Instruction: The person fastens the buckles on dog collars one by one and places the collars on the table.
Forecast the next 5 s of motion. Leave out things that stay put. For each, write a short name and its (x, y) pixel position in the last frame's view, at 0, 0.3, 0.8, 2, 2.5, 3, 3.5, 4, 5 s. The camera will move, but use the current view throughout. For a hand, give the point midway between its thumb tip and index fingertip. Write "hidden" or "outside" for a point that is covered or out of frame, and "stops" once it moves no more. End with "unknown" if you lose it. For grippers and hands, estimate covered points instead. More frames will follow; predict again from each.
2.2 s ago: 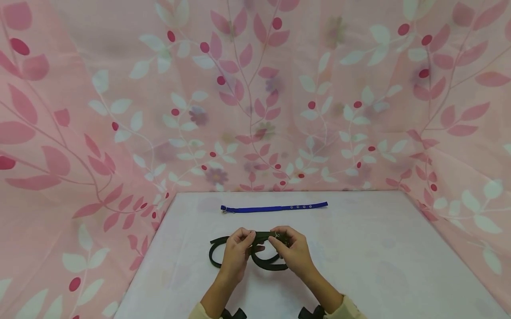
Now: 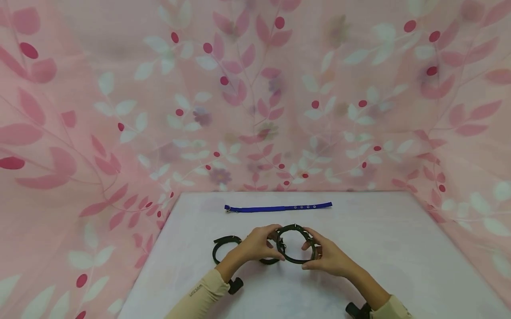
dark green dog collar: (296, 244) (305, 238) (309, 241) (309, 247) stops
left hand: (284, 246) (293, 240) (297, 244) (286, 231) (224, 214) (215, 211) (215, 210) (224, 211) (225, 216)
right hand: (300, 248) (307, 244) (313, 248) (316, 243) (327, 227) (329, 222) (328, 212) (319, 207) (322, 217)

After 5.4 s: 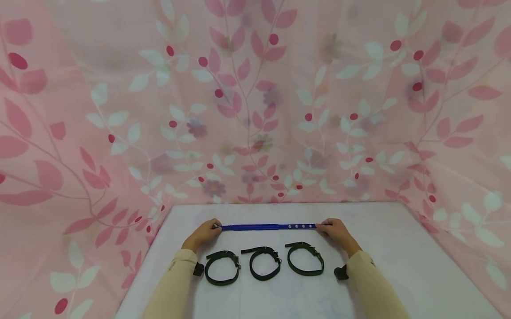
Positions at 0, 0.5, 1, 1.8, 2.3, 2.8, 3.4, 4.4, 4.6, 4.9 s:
blue dog collar: (270, 227) (269, 229) (271, 229) (268, 257) (266, 280) (263, 275) (270, 276) (271, 278) (271, 276) (272, 272)
left hand: (218, 230) (215, 233) (219, 222) (219, 229) (218, 225) (208, 223) (228, 235) (248, 238) (248, 238) (253, 241)
right hand: (317, 229) (315, 230) (322, 217) (308, 225) (296, 247) (295, 249) (297, 242) (285, 254) (282, 254) (278, 254)

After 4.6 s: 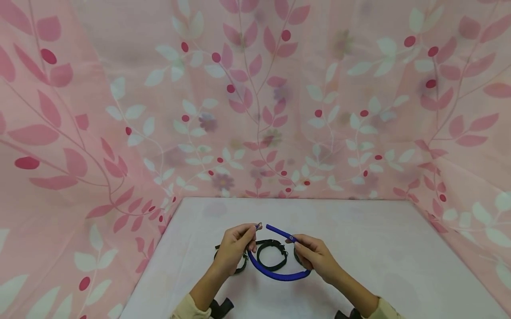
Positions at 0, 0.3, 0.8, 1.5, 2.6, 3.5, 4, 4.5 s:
left hand: (257, 230) (261, 234) (266, 241) (276, 250) (284, 259) (279, 257) (281, 265) (282, 268)
right hand: (290, 246) (286, 246) (281, 249) (280, 254) (278, 250) (284, 248) stops

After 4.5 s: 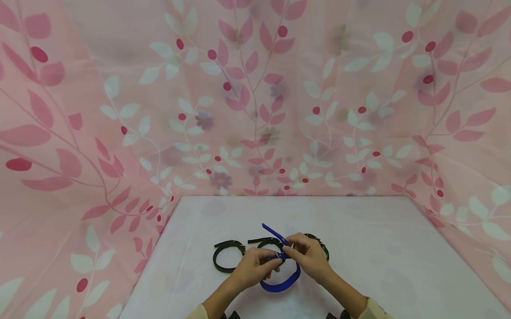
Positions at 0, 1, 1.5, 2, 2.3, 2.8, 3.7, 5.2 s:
left hand: (281, 266) (281, 262) (280, 253) (280, 251) (280, 251) (279, 250) (277, 252) (277, 257)
right hand: (282, 248) (283, 249) (284, 240) (281, 238) (283, 236) (286, 234) (285, 234) (279, 245)

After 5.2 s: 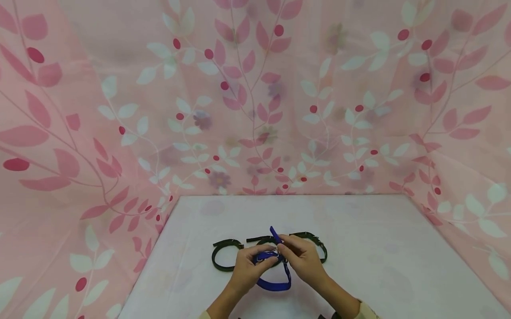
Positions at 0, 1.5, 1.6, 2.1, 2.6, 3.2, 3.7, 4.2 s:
blue dog collar: (273, 269) (266, 266) (264, 264) (266, 262) (260, 259) (259, 259) (267, 259) (266, 267)
left hand: (275, 256) (267, 251) (267, 250) (265, 248) (262, 246) (268, 247) (270, 240) (275, 255)
right hand: (276, 244) (274, 248) (274, 248) (272, 244) (267, 251) (268, 248) (273, 241) (267, 249)

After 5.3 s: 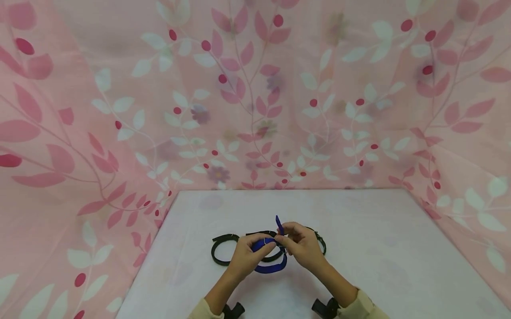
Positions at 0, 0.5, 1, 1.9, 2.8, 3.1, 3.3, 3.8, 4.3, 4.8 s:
blue dog collar: (269, 254) (267, 253) (263, 253) (264, 255) (264, 255) (264, 255) (260, 255) stops
left hand: (273, 243) (271, 242) (267, 243) (268, 242) (265, 240) (264, 240) (261, 240) (260, 238) (265, 242) (263, 243)
right hand: (276, 237) (279, 231) (277, 232) (274, 230) (273, 224) (271, 228) (270, 233) (271, 233) (270, 232) (273, 241)

